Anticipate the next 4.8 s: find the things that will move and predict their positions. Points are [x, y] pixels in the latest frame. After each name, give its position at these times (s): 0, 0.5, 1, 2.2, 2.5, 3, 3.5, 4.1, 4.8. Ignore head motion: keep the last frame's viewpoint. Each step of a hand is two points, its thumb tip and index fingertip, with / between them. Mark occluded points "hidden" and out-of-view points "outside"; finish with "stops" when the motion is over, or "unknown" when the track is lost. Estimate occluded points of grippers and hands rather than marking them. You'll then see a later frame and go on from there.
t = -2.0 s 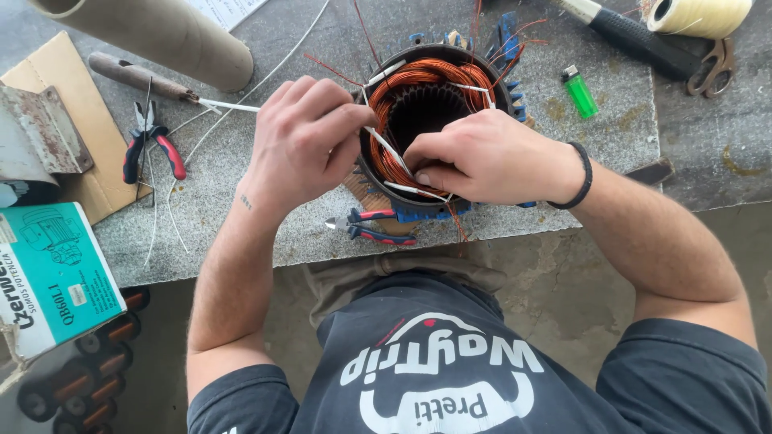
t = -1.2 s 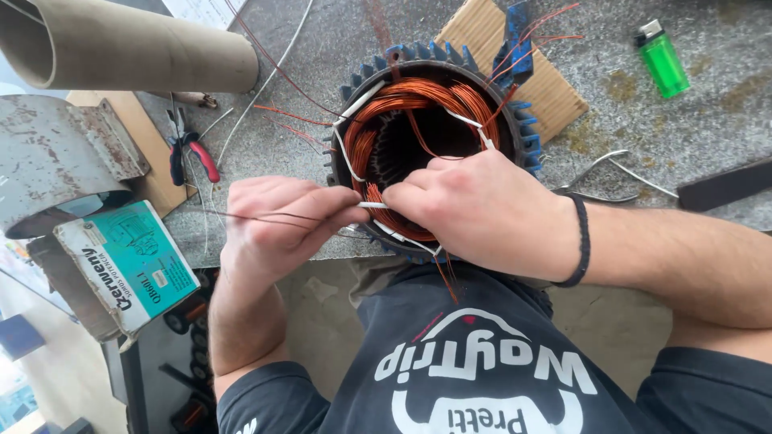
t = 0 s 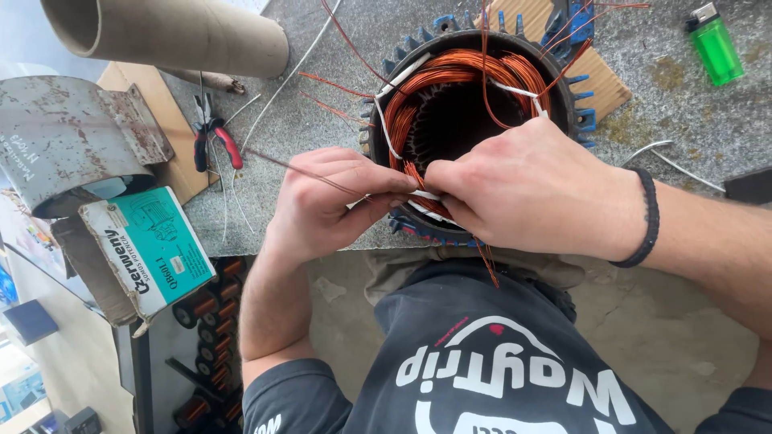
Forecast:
long white insulating sleeve: [374, 189] [336, 136] [340, 117] [351, 105] [356, 101] [357, 101] [358, 102] [346, 95] [342, 108]
left hand: [397, 198]/[408, 182] [392, 180]/[405, 165] [388, 174]/[402, 162] [387, 162]/[399, 152] [383, 164]/[409, 161] [387, 166]/[411, 164] [380, 158]/[400, 162] [390, 156]/[402, 145] [378, 171]/[392, 155]
right hand: [441, 205]/[453, 192] [447, 209]/[461, 198] [462, 222]/[474, 208] [466, 221]/[478, 207] [468, 220]/[471, 207] [457, 219]/[457, 198] [457, 220]/[440, 206] [460, 223]/[440, 209] [459, 233]/[440, 215]

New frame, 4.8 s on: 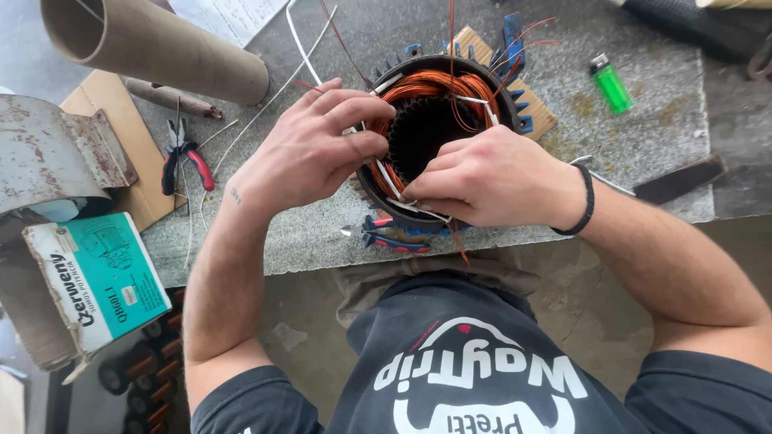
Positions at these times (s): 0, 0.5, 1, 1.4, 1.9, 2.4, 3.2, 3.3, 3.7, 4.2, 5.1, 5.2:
long white insulating sleeve: [338, 106] [168, 367] [234, 346] [243, 331] [207, 360] [196, 372] [180, 386] [170, 398] [176, 390] [45, 369] [47, 331] [47, 331]
short white insulating sleeve piece: hidden hidden hidden hidden hidden hidden hidden [307, 315] [317, 309] [243, 220] [500, 407] [541, 366]
red and blue side cutters: [381, 234] [381, 234] [381, 234] [379, 254] [355, 292] [348, 296] [336, 306] [335, 318] [336, 327] [313, 258] [260, 378] [260, 378]
left hand: [363, 162]/[376, 147] [256, 286]/[256, 281] [320, 286]/[322, 281] [335, 284]/[333, 282] [323, 299]/[320, 296] [312, 306]/[310, 301] [305, 316]/[299, 301] [301, 328]/[295, 306] [313, 327]/[314, 326] [245, 235]/[236, 238] [319, 213]/[309, 172] [275, 161]/[295, 62]
right hand: [430, 211]/[414, 197] [468, 402]/[459, 392] [394, 332]/[379, 328] [393, 275]/[381, 243] [367, 315]/[360, 278] [376, 298]/[344, 273] [370, 293]/[342, 277] [365, 300]/[339, 285] [364, 300]/[347, 290] [351, 252]/[329, 224] [453, 381]/[443, 363] [494, 360]/[476, 317]

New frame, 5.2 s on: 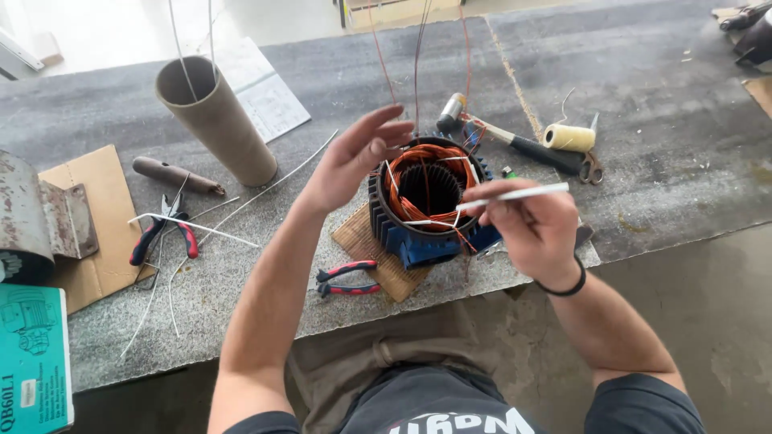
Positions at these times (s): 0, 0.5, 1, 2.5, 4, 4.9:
short white insulating sleeve piece: [513, 197] outside outside [530, 36] [406, 190] [407, 200]
left hand: [384, 147]/[400, 116] [438, 49]/[458, 64] [470, 20]/[493, 6] [451, 167]/[465, 136] [395, 201]/[400, 159] [426, 120]/[438, 122]
right hand: [495, 203]/[483, 193] [553, 19]/[541, 14] outside [488, 72]/[498, 52] [411, 212]/[404, 201] [407, 209]/[403, 201]

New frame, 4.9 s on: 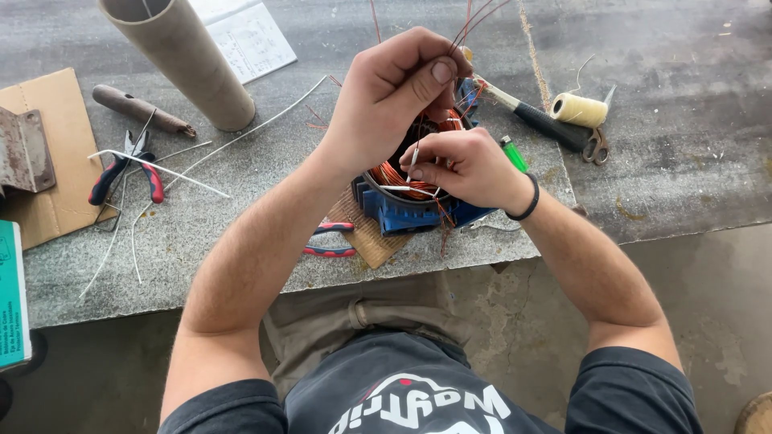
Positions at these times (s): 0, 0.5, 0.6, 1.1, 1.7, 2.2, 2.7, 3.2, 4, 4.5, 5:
short white insulating sleeve piece: [414, 162] [409, 166] [407, 167] [402, 165] [399, 168] [402, 157] [407, 154] [413, 168] [410, 176] [409, 170] [399, 167]
left hand: [447, 67]/[461, 71] [433, 64]/[448, 68] [422, 59]/[438, 62] [398, 148]/[399, 127] [396, 152]/[347, 70] [396, 157]/[392, 129] [398, 183]/[410, 155] [406, 190]/[411, 172] [400, 196]/[406, 183] [399, 194]/[410, 173] [397, 189]/[407, 168]
right hand: [413, 172]/[408, 162] [408, 183]/[407, 174] [407, 182]/[407, 172] [407, 182]/[411, 162] [414, 187]/[407, 168] [422, 189]/[411, 167] [427, 184]/[419, 163] [439, 190]/[426, 167] [448, 200]/[426, 170] [439, 193]/[427, 164] [421, 186]/[419, 171]

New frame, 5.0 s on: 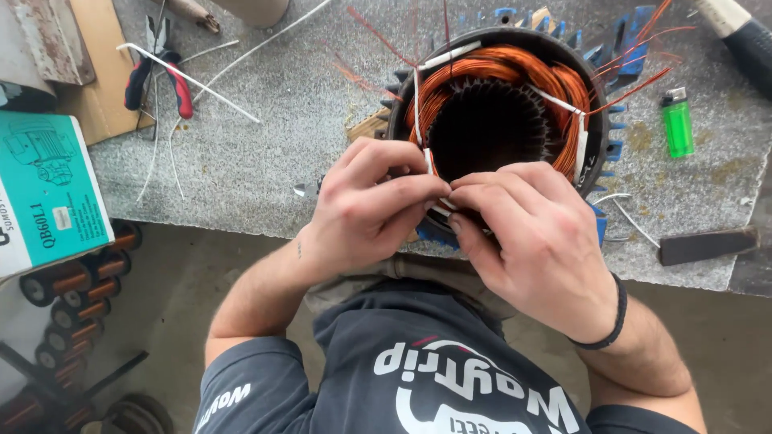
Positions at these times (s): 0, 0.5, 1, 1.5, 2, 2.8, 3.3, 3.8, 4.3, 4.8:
short white insulating sleeve piece: [432, 175] [420, 175] [422, 170] [428, 169] [427, 173] [432, 177] [443, 176] [455, 179] [452, 174] [435, 183]
left hand: [426, 200]/[441, 185] [415, 199]/[426, 179] [415, 207]/[427, 182] [419, 204]/[429, 174] [421, 217]/[428, 178] [422, 223]/[429, 185] [428, 186]/[437, 165] [433, 192]/[448, 171] [442, 229]/[446, 180] [438, 234]/[422, 198]
right hand: [456, 220]/[459, 198] [454, 224]/[437, 202] [454, 225]/[436, 196] [463, 236]/[440, 203] [437, 249]/[429, 201] [470, 237]/[453, 202] [457, 242]/[450, 197] [455, 253]/[459, 198] [458, 253]/[456, 199] [450, 246]/[439, 204]

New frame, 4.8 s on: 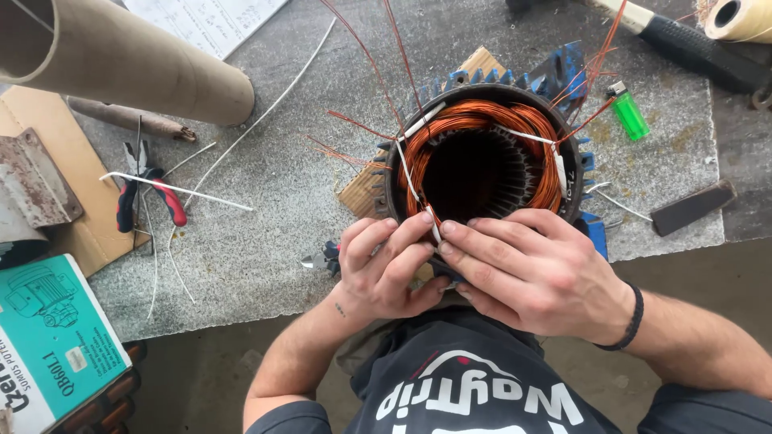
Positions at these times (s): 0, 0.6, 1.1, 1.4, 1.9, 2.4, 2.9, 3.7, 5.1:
long white insulating sleeve: [177, 188] [177, 188] [177, 188] [177, 188] [176, 219] [339, 353] [352, 351] [378, 356] [367, 349]
short white insulating sleeve piece: [434, 227] [425, 227] [421, 266] stops
left hand: [447, 269]/[425, 241] [437, 266]/[422, 242] [350, 283]/[331, 259] [267, 268]/[254, 249] [210, 223]/[213, 217] [378, 341]/[371, 334] [385, 344]/[382, 338] [389, 346]/[389, 352] [384, 343]/[384, 332]
right hand: [463, 278]/[445, 245] [458, 282]/[438, 243] [509, 374]/[497, 318] [427, 404]/[422, 393] [398, 327]/[399, 323] [395, 333]/[388, 303] [425, 321]/[425, 311] [396, 346]/[395, 337] [396, 329]/[395, 320]

